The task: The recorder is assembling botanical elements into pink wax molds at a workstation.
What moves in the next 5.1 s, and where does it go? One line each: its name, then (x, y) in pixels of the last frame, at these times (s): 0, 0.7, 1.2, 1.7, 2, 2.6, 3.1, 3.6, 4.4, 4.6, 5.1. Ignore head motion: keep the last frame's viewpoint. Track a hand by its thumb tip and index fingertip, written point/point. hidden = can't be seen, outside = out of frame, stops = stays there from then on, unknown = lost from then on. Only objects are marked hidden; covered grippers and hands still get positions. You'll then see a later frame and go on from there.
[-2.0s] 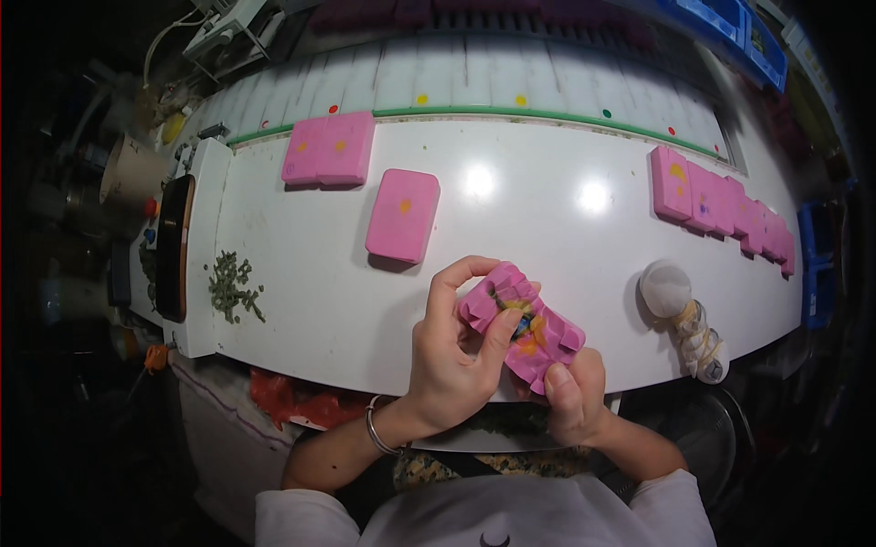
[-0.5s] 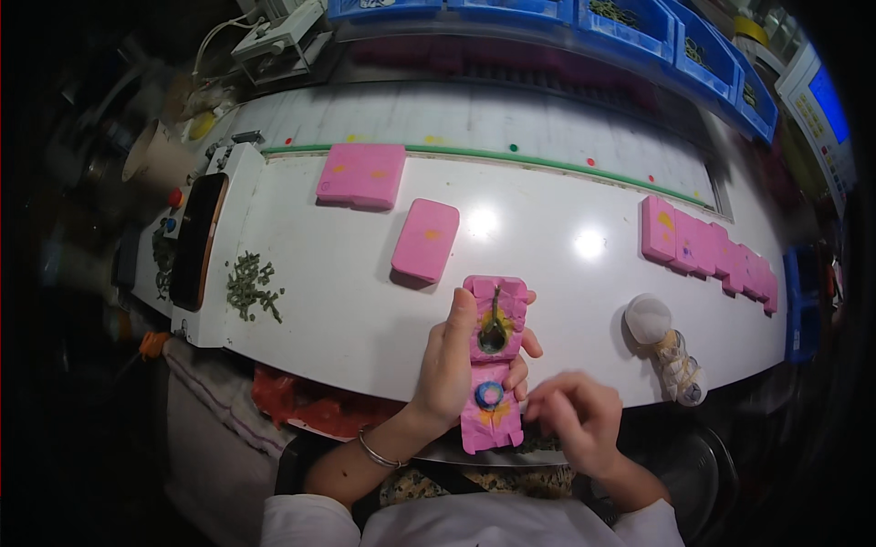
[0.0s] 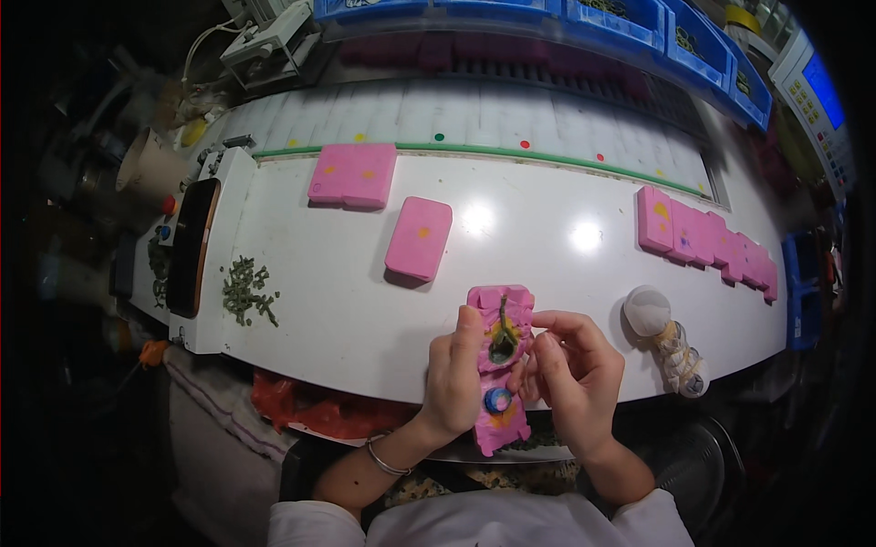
pink rubber mold with yellow dot: (500, 369) (500, 368) (499, 370) (493, 368) (500, 368) (515, 371) (527, 373) (493, 321) (488, 316) stops
green wax ring with stem: (502, 346) (501, 347) (500, 350) (493, 347) (502, 353) (522, 360) (533, 364) (575, 364) (541, 363) (533, 367) (528, 373)
small pink and yellow mold insert: (508, 338) (511, 339) (511, 344) (507, 343) (513, 349) (528, 354) (539, 354) (572, 356) (547, 359) (542, 361) (539, 367)
left hand: (456, 302)/(524, 305) (457, 300)/(524, 306) (474, 314)/(516, 306) (438, 302)/(513, 334) (461, 309)/(512, 312) (479, 321)/(533, 330) (502, 328)/(538, 323) (524, 336)/(490, 282) (551, 381)/(546, 343) (546, 383)/(543, 343) (543, 387)/(538, 351)
right hand: (539, 338)/(530, 322) (531, 344)/(535, 331) (525, 345)/(531, 338) (536, 348)/(540, 346) (538, 362)/(544, 354) (546, 358)/(552, 325) (552, 350)/(547, 335) (594, 350)/(595, 328) (563, 366)/(573, 349) (556, 366)/(568, 352) (564, 372)/(572, 357)

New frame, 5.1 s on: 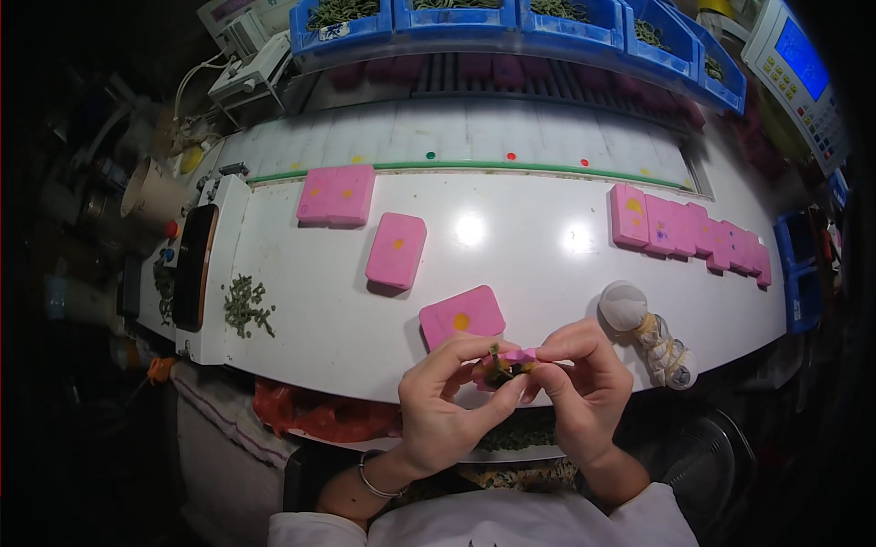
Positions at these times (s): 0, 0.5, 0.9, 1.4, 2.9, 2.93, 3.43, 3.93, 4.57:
green wax ring with stem: (498, 369) (482, 354) (520, 366) (516, 374) (522, 376) (522, 375) (524, 374) (526, 384) (528, 361)
small pink and yellow mold insert: (509, 364) (499, 350) (529, 357) (530, 364) (529, 362) (530, 362) (528, 363) (528, 374) (549, 382)
left hand: (516, 383)/(507, 348) (502, 368)/(491, 332) (502, 366)/(501, 330) (500, 363)/(511, 329) (503, 354)/(509, 322) (505, 355)/(510, 323) (508, 359)/(510, 323) (509, 370)/(507, 336) (532, 393)/(529, 362)
right hand: (534, 368)/(540, 353) (542, 358)/(544, 345) (547, 361)/(559, 330) (534, 373)/(527, 314) (529, 382)/(537, 365) (529, 382)/(538, 365) (535, 369)/(542, 357) (541, 367)/(546, 359) (542, 348)/(540, 347)

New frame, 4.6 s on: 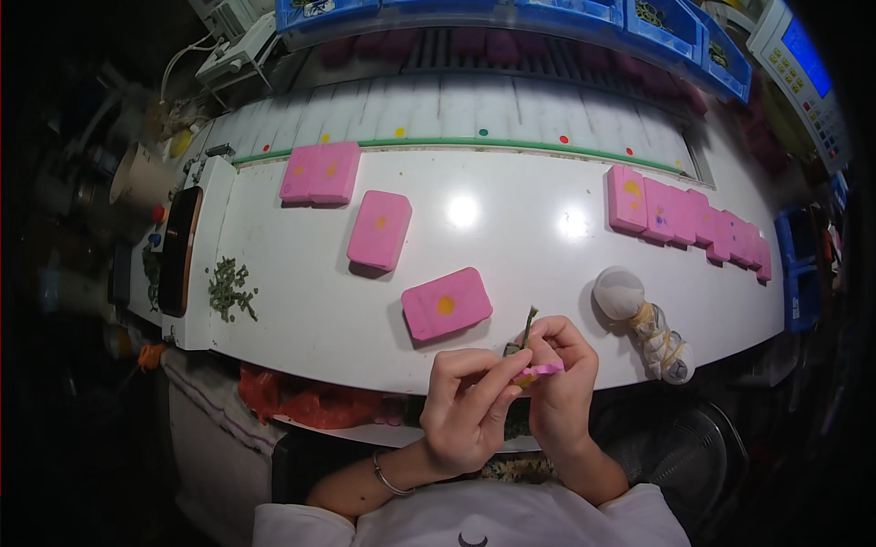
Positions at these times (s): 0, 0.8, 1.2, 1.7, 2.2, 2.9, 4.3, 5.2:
green wax ring with stem: (516, 349) (490, 332) (504, 335) (487, 365) (491, 370) (491, 376) hidden hidden
small pink and yellow mold insert: (537, 373) (460, 390) (435, 390) (459, 391) (456, 396) (447, 398) (508, 368) (566, 247)
left hand: (519, 384)/(516, 351) (423, 379)/(475, 348) (484, 386)/(467, 388) (512, 375)/(512, 364) (512, 380)/(512, 372) (495, 376)/(493, 361) (503, 339)/(519, 324) (482, 334)/(436, 274)
right hand: (531, 335)/(529, 334) (520, 329)/(521, 310) (530, 352)/(543, 345) (515, 379)/(530, 364) (521, 380)/(527, 372) (517, 391)/(513, 393) (612, 253)/(599, 230) (550, 331)/(540, 284)

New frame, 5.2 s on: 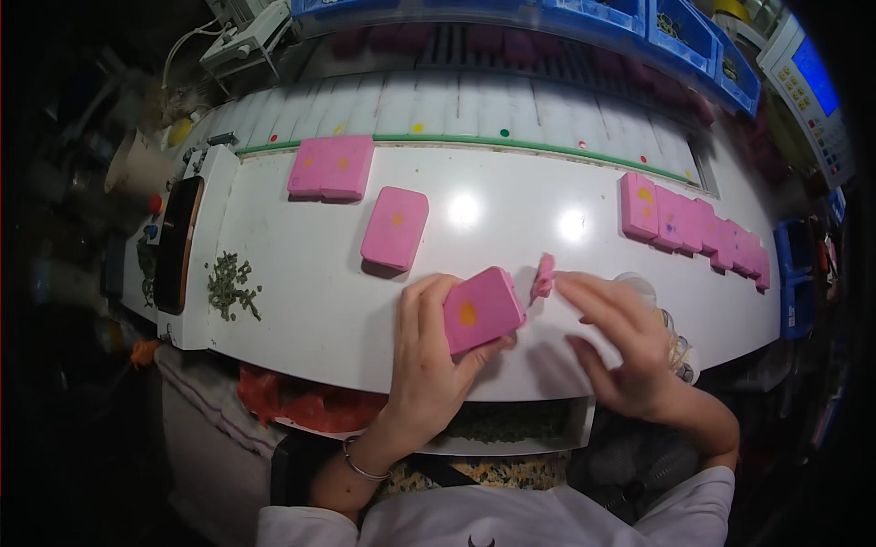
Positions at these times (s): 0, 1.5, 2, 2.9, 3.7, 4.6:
pink rubber mold with yellow dot: (478, 310) (494, 283) (481, 284) (493, 304) (450, 298) (446, 303)
small pink and yellow mold insert: (543, 278) (543, 278) (543, 278) (543, 278) (538, 291) (545, 324)
tied white cloth powder pouch: (660, 325) (531, 321) (524, 315) (584, 287) (638, 329) (638, 329)
left hand: (500, 335)/(457, 275) (453, 276)/(466, 234) (439, 258)/(465, 237) (459, 258)/(507, 280) (489, 332)/(477, 308) (525, 369)/(523, 341)
right hand: (569, 333)/(564, 288) (579, 372)/(534, 295) (563, 371)/(521, 308) (619, 350)/(612, 276) (548, 309)/(558, 295) (550, 327)/(547, 303)

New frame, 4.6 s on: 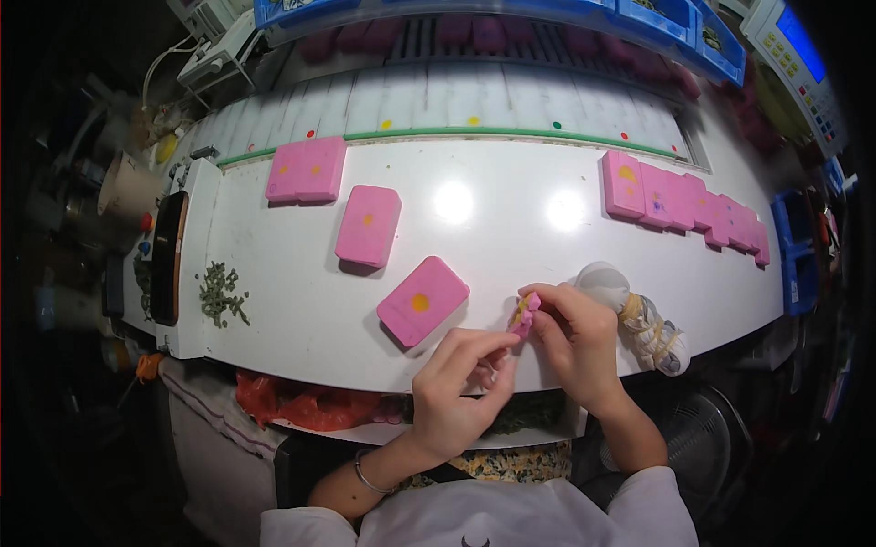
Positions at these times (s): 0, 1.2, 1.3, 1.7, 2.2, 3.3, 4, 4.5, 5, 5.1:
small pink and yellow mold insert: (524, 316) (519, 330) (516, 334) (512, 329) (503, 340) (489, 333) (495, 324) (495, 329) (489, 344) (491, 327)
tied white cloth powder pouch: (630, 312) (630, 312) (630, 312) (630, 312) (630, 312) (613, 307) (558, 362) (555, 365) (587, 327) (569, 346)
left hand: (509, 362)/(505, 333) (515, 367)/(511, 338) (516, 376)/(516, 352) (512, 376)/(495, 376) (514, 384)/(504, 299) (525, 392)/(515, 278) (521, 393)/(523, 290) (526, 398)/(531, 294) (530, 397)/(521, 274) (531, 395)/(518, 270)
right hand: (533, 317)/(528, 293) (530, 325)/(524, 307) (529, 321)/(528, 307) (529, 320)/(528, 311) (522, 318)/(524, 312) (633, 341)/(614, 273) (563, 373)/(535, 327) (565, 386)/(525, 342) (592, 363)/(567, 303) (577, 369)/(548, 315)

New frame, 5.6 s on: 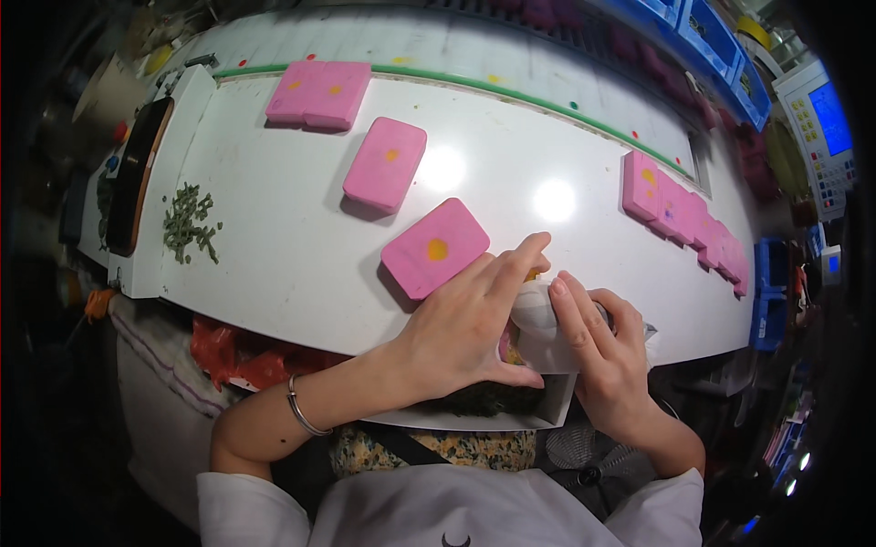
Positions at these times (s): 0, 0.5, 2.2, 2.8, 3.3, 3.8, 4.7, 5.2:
small pink and yellow mold insert: (512, 335) (519, 314) (522, 293) (527, 310) (516, 351) (520, 363) (510, 388) (535, 380)
tied white cloth powder pouch: (554, 312) (586, 290) (546, 341) (545, 361) (608, 313) (602, 327) (620, 335) (620, 335)
left hand: (534, 373)/(547, 237) (539, 373)/(540, 227) (521, 381)/(534, 236) (521, 380)/(546, 248) (515, 389)/(540, 255) (536, 384)/(541, 261) (495, 297)/(516, 337) (525, 379)/(539, 375)
right hand: (575, 347)/(557, 287) (604, 322)/(599, 261) (568, 367)/(542, 312) (572, 386)/(536, 339) (628, 338)/(616, 289) (625, 346)/(614, 302) (528, 421)/(521, 402) (537, 424)/(568, 374)

